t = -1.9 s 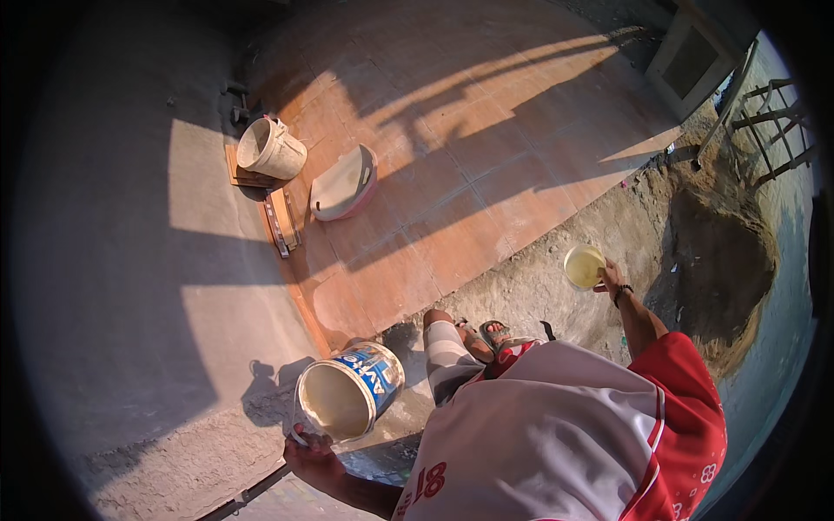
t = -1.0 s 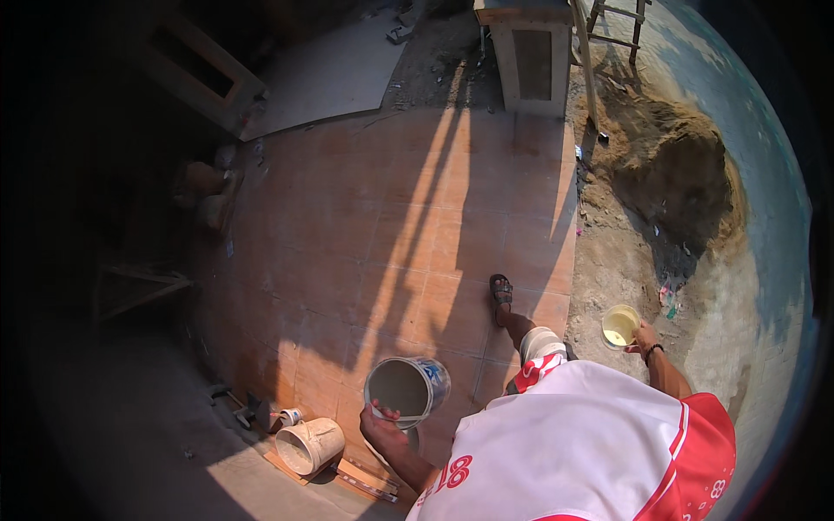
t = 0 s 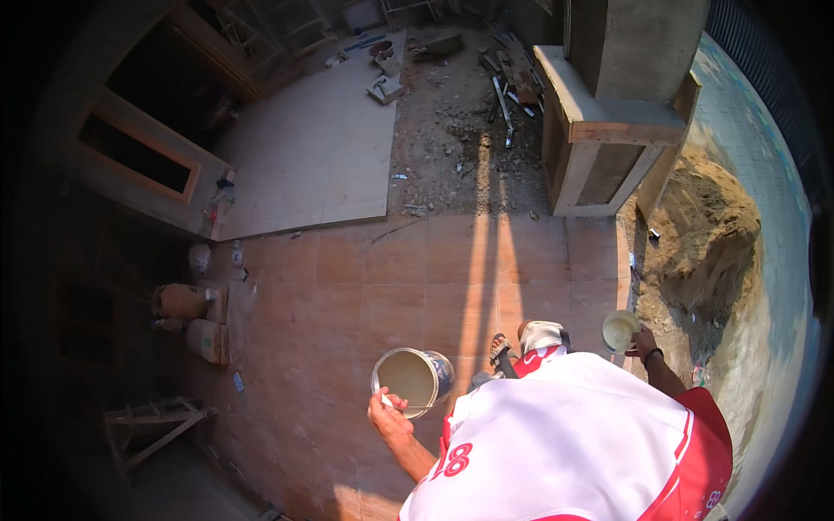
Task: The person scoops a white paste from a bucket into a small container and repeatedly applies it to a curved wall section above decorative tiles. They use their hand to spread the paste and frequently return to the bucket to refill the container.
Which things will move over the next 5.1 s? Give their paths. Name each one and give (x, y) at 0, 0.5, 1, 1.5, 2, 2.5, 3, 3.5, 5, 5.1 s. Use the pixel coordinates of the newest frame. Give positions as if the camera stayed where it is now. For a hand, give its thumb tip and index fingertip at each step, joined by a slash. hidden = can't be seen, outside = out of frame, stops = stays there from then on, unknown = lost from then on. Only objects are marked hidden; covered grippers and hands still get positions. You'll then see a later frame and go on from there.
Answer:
white and blue paint bucket: (412, 380) (356, 220) (336, 132) (351, 65) (400, 41) (442, 45) (465, 68) (476, 75) stops
small white plastic tub with blue label: (622, 331) (562, 250) (510, 133) (479, 100) (484, 95) (469, 70) (393, 89) (405, 68) (480, 75) (481, 78)
left hand: (374, 392)/(383, 390) (311, 231)/(321, 232) (307, 137)/(314, 141) (341, 69)/(343, 73) (393, 45)/(393, 48) (441, 48)/(441, 51) (466, 71)/(467, 74) (474, 79)/(477, 82) (338, 92)/(336, 97) (344, 91)/(341, 97)
right hand: (631, 338)/(629, 324) (571, 255)/(570, 245) (518, 135)/(519, 133) (493, 91)/(488, 104) (494, 90)/(493, 99) (468, 64)/(480, 72) (388, 77)/(394, 91) (401, 55)/(406, 69) (473, 78)/(488, 74) (473, 80)/(489, 77)

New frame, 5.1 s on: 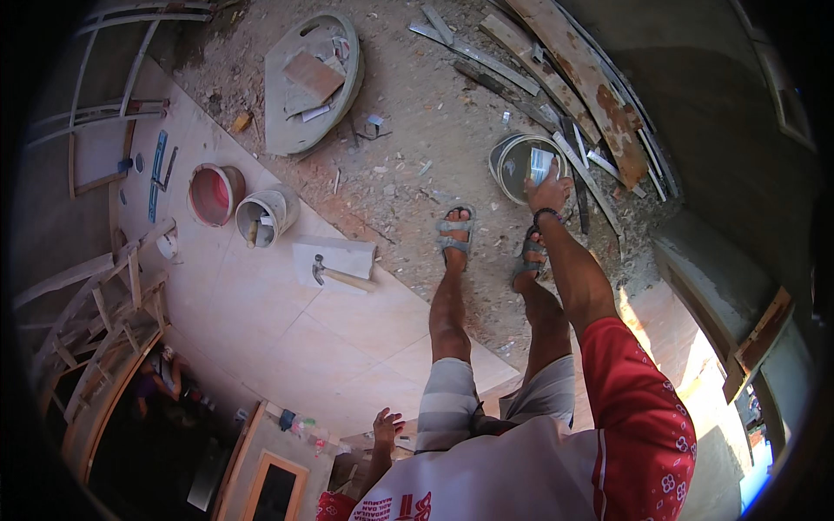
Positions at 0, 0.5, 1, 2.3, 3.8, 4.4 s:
left hand: (392, 415)/(387, 409) (379, 401)/(375, 393) (372, 376)/(366, 365) unknown
right hand: (528, 182)/(558, 158) (537, 176)/(549, 163) (545, 191)/(547, 169) unknown

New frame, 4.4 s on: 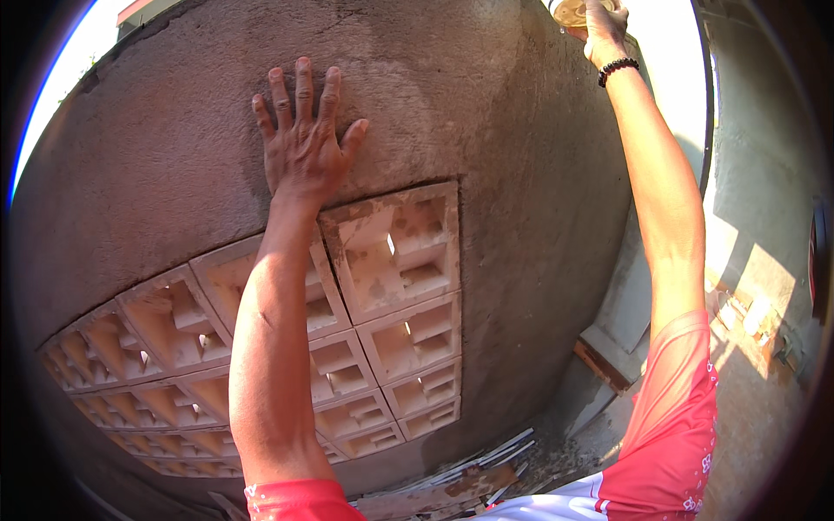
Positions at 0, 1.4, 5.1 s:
small white plastic tub with blue label: (577, 8) (631, 31) (572, 330)
right hand: outside (635, 20)/(635, 22) (576, 343)/(591, 321)

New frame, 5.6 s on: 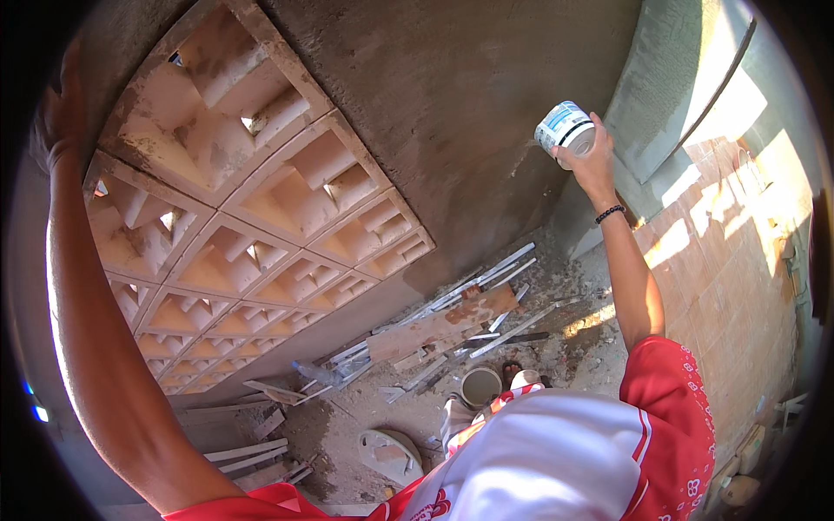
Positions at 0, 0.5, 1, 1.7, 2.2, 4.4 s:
small white plastic tub with blue label: (567, 133) (588, 161) (614, 237) (598, 443) (591, 471) (565, 466)
right hand: (557, 149)/(596, 116) (578, 168)/(615, 149) (621, 245)/(632, 246) (598, 463)/(605, 449) (589, 489)/(596, 475) (592, 485)/(581, 455)

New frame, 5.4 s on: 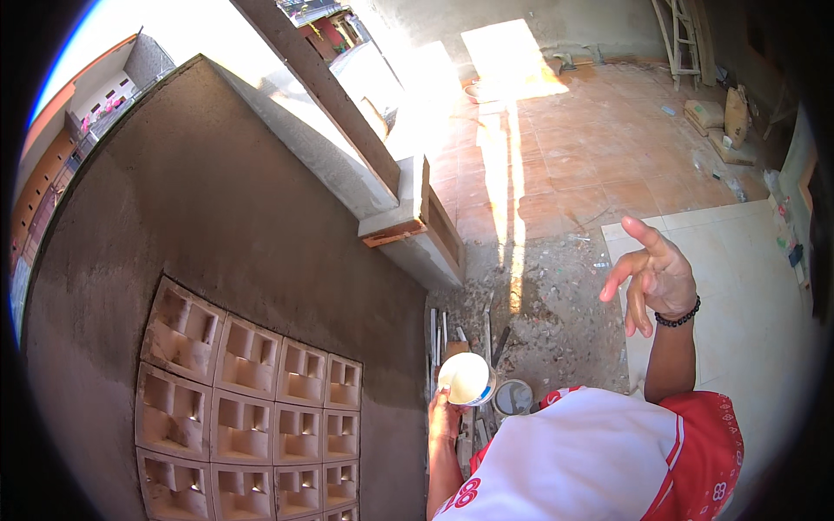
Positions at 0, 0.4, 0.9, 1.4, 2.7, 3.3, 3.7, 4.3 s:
small white plastic tub with blue label: (467, 379) (467, 382) (512, 360) (555, 349) (340, 225) (474, 327) (550, 379) (537, 401)
left hand: (446, 385)/(453, 380) (447, 389)/(451, 382) (494, 358)/(498, 354) (541, 343)/(542, 340) (330, 233)/(345, 218) (450, 319)/(465, 320) (540, 375)/(542, 362) (524, 397)/(527, 375)
right hand: (656, 265)/(610, 229) (552, 355)/(553, 353) (607, 384)/(608, 392) (622, 406)/(621, 411) (611, 445)/(605, 449) (606, 440)/(603, 442) (609, 401)/(608, 397) (559, 397)/(557, 381)

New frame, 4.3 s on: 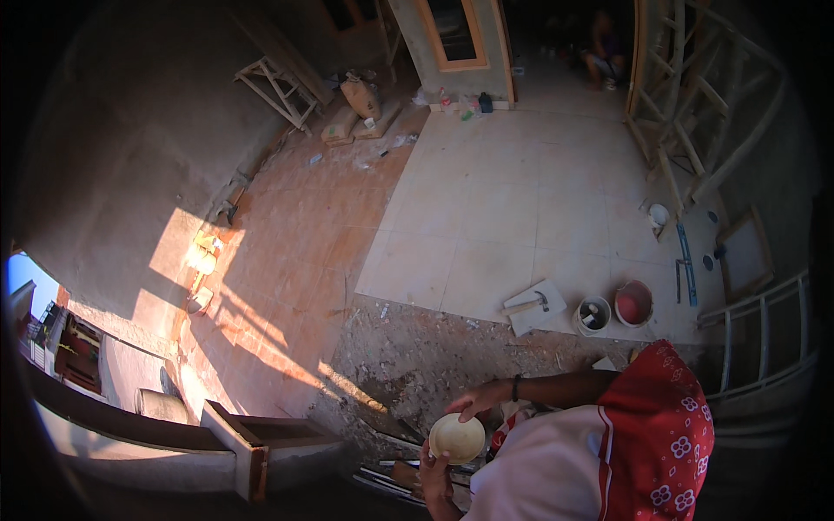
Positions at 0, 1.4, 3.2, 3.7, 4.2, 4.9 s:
small white plastic tub with blue label: (457, 439) (563, 369) (535, 344) (537, 354) (528, 366) (526, 375)
left hand: (447, 451)/(431, 439) (435, 457)/(431, 458) unknown
right hand: (459, 421)/(447, 414) (569, 371)/(569, 366) (544, 336)/(546, 336) (547, 347)/(549, 347) (538, 361)/(538, 359) (534, 370)/(536, 368)

